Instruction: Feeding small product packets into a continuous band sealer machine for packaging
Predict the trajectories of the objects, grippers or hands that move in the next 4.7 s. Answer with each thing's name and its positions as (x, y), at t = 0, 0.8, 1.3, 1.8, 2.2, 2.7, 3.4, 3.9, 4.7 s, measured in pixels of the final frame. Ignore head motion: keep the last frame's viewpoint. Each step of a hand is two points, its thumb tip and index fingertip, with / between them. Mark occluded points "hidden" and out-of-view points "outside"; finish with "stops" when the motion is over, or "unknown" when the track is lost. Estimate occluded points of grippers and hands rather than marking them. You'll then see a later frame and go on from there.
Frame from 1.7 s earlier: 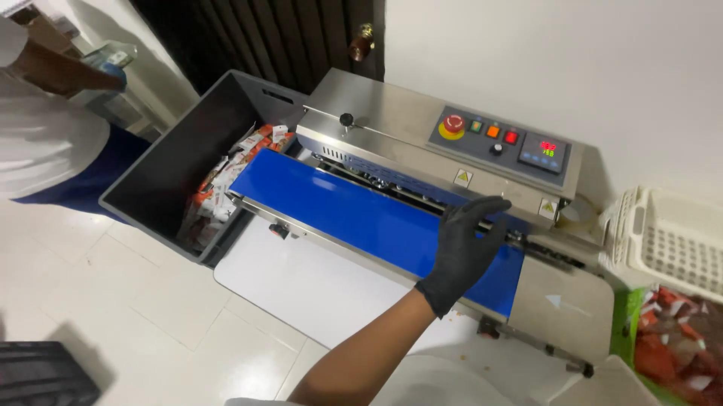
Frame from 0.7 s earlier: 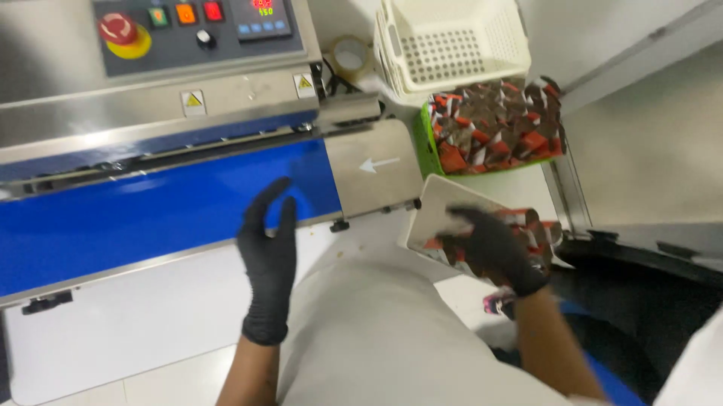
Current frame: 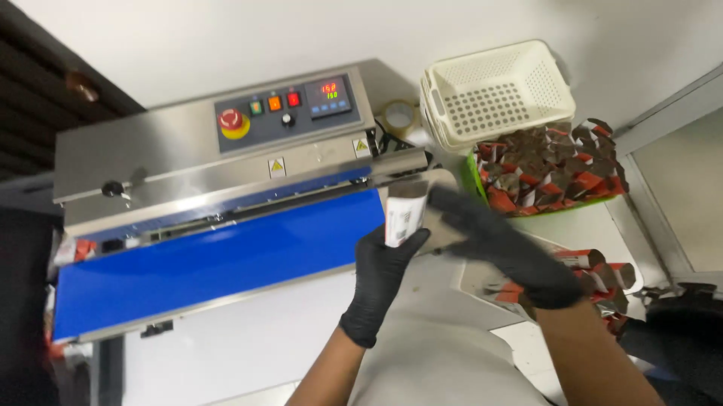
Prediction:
white and orange packet: (403, 217) (377, 154) (349, 170) (322, 194) (283, 214) (283, 214) (283, 214) hidden hidden
white and orange packet: hidden (535, 222) (535, 222) (553, 248) (462, 226) (398, 185) (373, 194) (321, 207) (321, 207)
left hand: (435, 236)/(415, 216) (385, 172)/(384, 180) (334, 186)/(335, 191) (313, 247)/(312, 238) (466, 245)/(457, 211) (392, 178)/(390, 181) (359, 174)/(359, 180) (305, 237)/(302, 230) (457, 221)/(441, 198)
right hand: (436, 248)/(428, 195) (400, 177)/(407, 178) (373, 174)/(375, 175) (574, 253)/(580, 245) (491, 224)/(484, 209) (401, 229)/(398, 212) (381, 177)/(387, 176) (489, 244)/(495, 230) (444, 249)/(444, 195)

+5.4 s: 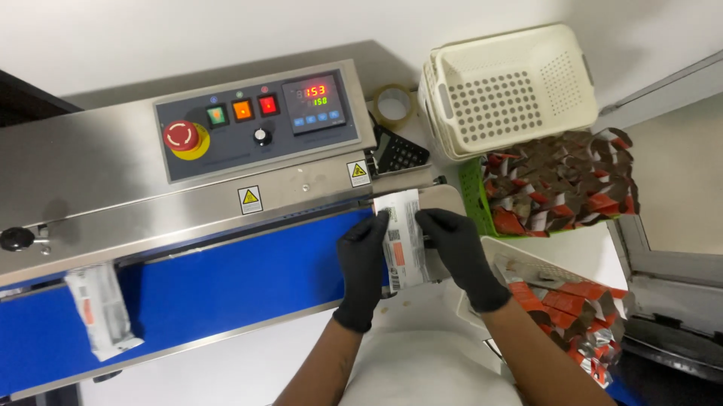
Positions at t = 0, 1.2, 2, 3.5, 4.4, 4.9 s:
white and orange packet: (402, 239) (284, 286) (284, 286) hidden hidden hidden
white and orange packet: hidden (549, 329) (443, 296) (392, 228) (310, 278) (237, 321)
white and orange packet: hidden hidden hidden hidden (538, 336) (505, 384)
left hand: (392, 213)/(389, 219) (415, 325)/(413, 298) (431, 261)/(430, 254) (376, 199)/(376, 209) (285, 304)/(285, 290) (479, 323)/(458, 292)
right hand: (411, 216)/(414, 215) (554, 314)/(541, 302) (419, 305)/(412, 294) (399, 200)/(403, 199) (519, 315)/(522, 312) (492, 348)/(497, 271)

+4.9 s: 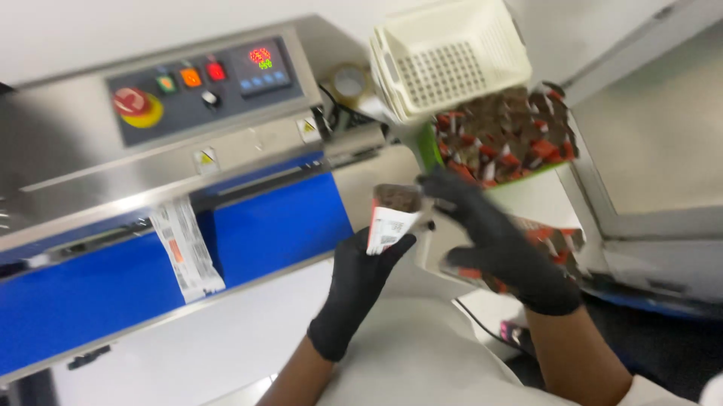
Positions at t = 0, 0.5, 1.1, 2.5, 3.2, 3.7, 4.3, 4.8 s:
white and orange packet: (392, 220) (338, 152) (312, 157) outside outside outside hidden hidden
white and orange packet: hidden hidden hidden (365, 200) (350, 170) (304, 187) (241, 214) (241, 214)
white and orange packet: hidden hidden hidden hidden hidden hidden (521, 213) (394, 200)
left hand: (421, 244)/(402, 222) (350, 169)/(344, 173) (306, 164)/(306, 168) (392, 206)/(374, 187) (347, 159)/(346, 166) (274, 173)/(278, 179) (295, 229)/(298, 221) (420, 231)/(403, 201)
right hand: (429, 258)/(428, 189) (368, 190)/(367, 174) (335, 157)/(340, 155) (380, 260)/(374, 242) (364, 165)/(369, 163) (332, 158)/(337, 159) (545, 224)/(542, 220) (418, 250)/(417, 181)

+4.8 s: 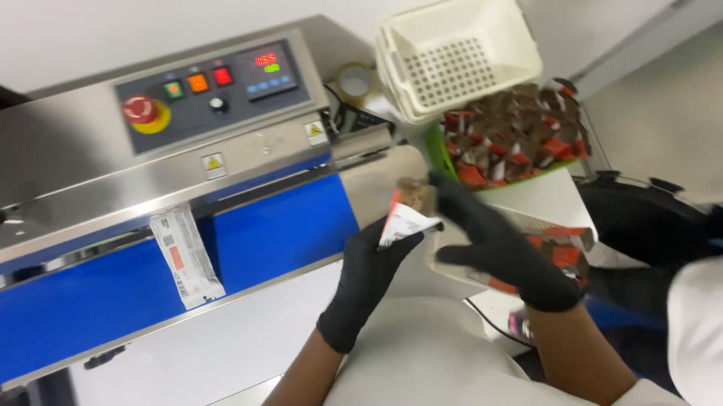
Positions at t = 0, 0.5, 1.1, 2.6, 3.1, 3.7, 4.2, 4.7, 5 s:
white and orange packet: (407, 217) (355, 189) (330, 165) (182, 264) (182, 264) (182, 264) hidden hidden hidden
white and orange packet: hidden hidden hidden (528, 243) (413, 213) (353, 213) (349, 176) (319, 193) (15, 269)
left hand: (431, 239)/(414, 208) (365, 191)/(359, 193) (329, 160)/(331, 167) (431, 251)/(427, 224) (434, 233)/(410, 198) (355, 203)/(346, 203) (352, 158)/(352, 167) (289, 179)/(288, 181) (257, 235)/(253, 227)
right hand: (429, 258)/(428, 189) (375, 210)/(378, 194) (344, 157)/(350, 157) (532, 234)/(532, 229) (438, 251)/(427, 204) (360, 241)/(363, 227) (365, 165)/(370, 166) (340, 161)/(345, 160) (427, 194)/(425, 187)

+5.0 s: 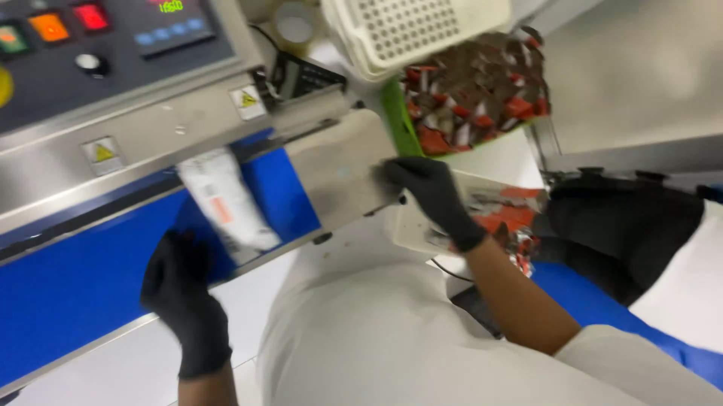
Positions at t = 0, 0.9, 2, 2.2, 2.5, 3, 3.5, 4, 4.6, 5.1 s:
white and orange packet: hidden outside hidden (67, 84) hidden hidden hidden hidden hidden hidden
white and orange packet: hidden hidden (493, 183) (493, 183) (503, 188) (514, 195) (377, 257) (317, 209) (339, 276) (325, 248)
left hand: (187, 243)/(180, 232) (399, 233)/(352, 189) (284, 130)/(285, 138) (254, 138)/(253, 142) (184, 215)/(179, 205) (257, 248)/(260, 237) (402, 250)/(373, 220) (371, 218)/(339, 187) (360, 275)/(346, 261) (336, 203)/(315, 194)
right hand: (388, 172)/(385, 164) (376, 272)/(368, 204) (301, 132)/(309, 131) (284, 133)/(290, 133) (337, 146)/(334, 144) (527, 195)/(526, 192) (411, 268)/(413, 201) (333, 255)/(331, 238) (374, 249)/(360, 234) (332, 255)/(325, 229)

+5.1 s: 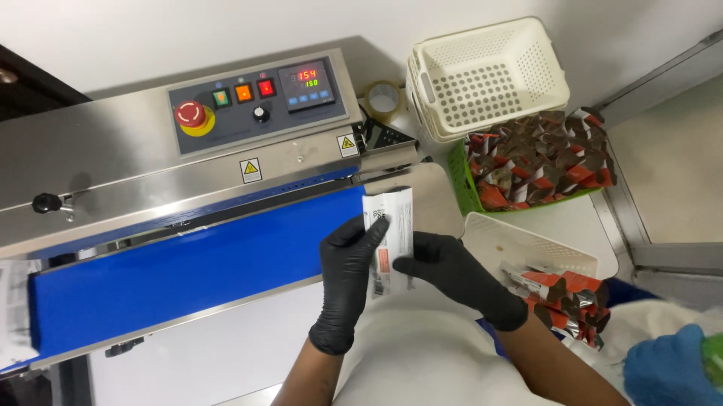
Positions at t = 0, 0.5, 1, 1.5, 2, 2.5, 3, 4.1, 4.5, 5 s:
white and orange packet: (389, 240) (385, 201) (347, 210) (288, 225) (288, 225) (288, 225) (288, 225) hidden hidden hidden
white and orange packet: hidden hidden hidden (533, 273) (487, 302) (408, 250) (392, 220) (292, 224) stops
white and orange packet: hidden hidden hidden hidden hidden hidden hidden (548, 274) (481, 271) (419, 241)
left hand: (401, 215)/(385, 209) (383, 176)/(378, 187) (318, 184)/(315, 188) (276, 286)/(269, 272) (466, 302)/(461, 256) (434, 242)/(419, 236) (387, 202)/(382, 205) (273, 278)/(263, 263) (464, 304)/(451, 243) (448, 241)/(426, 219)
right hand: (390, 263)/(387, 243) (393, 188)/(397, 186) (361, 177)/(365, 177) (531, 279)/(538, 258) (497, 285)/(495, 267) (405, 295)/(401, 280) (404, 201)/(407, 195) (559, 281)/(559, 277) (510, 283)/(510, 275) (415, 288)/(415, 273)

